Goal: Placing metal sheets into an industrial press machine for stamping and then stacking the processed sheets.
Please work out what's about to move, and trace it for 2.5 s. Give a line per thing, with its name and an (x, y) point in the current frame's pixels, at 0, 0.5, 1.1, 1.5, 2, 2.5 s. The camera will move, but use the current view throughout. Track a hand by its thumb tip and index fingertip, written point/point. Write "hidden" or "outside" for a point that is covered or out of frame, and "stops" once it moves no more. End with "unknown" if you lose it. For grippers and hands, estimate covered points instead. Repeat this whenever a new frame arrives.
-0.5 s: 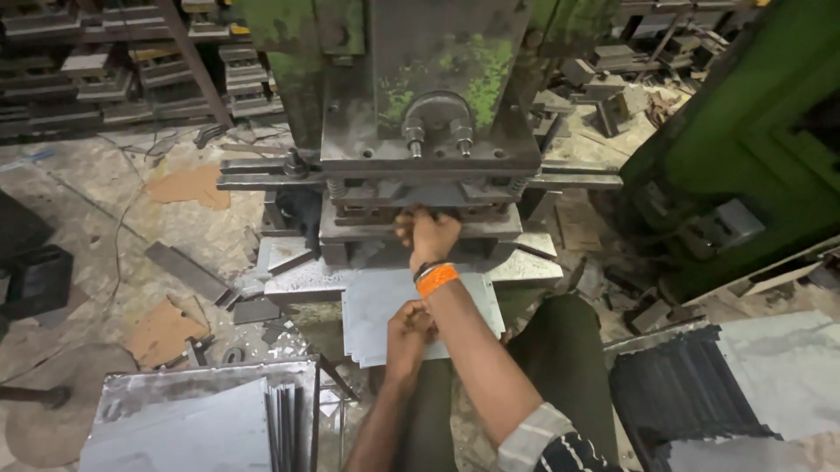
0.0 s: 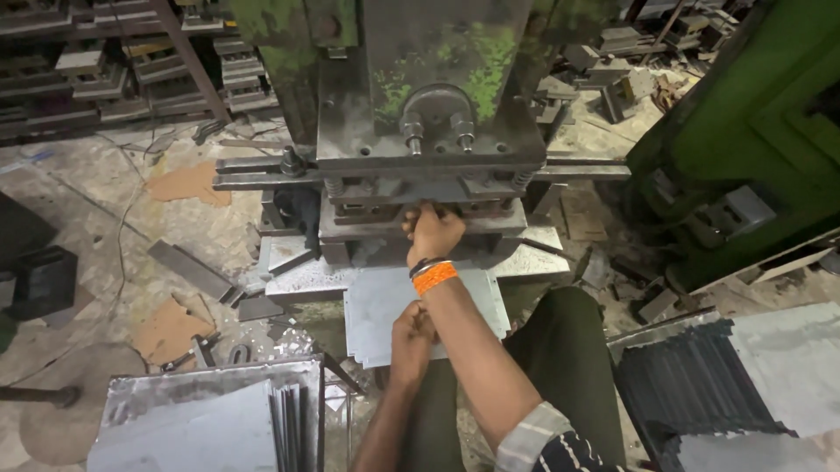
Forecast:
grey metal sheet: (430, 191) (428, 189) (428, 190) (426, 189) (423, 199) (420, 275)
left hand: (434, 316)/(443, 309) (436, 312)/(442, 307) (436, 313)/(442, 305) (433, 315)/(441, 308) (438, 319)/(443, 312) (286, 332)/(287, 328)
right hand: (426, 205)/(422, 205) (426, 205)/(424, 215) (428, 206)/(424, 215) (426, 205)/(422, 216) (427, 209)/(422, 216) (433, 319)/(428, 331)

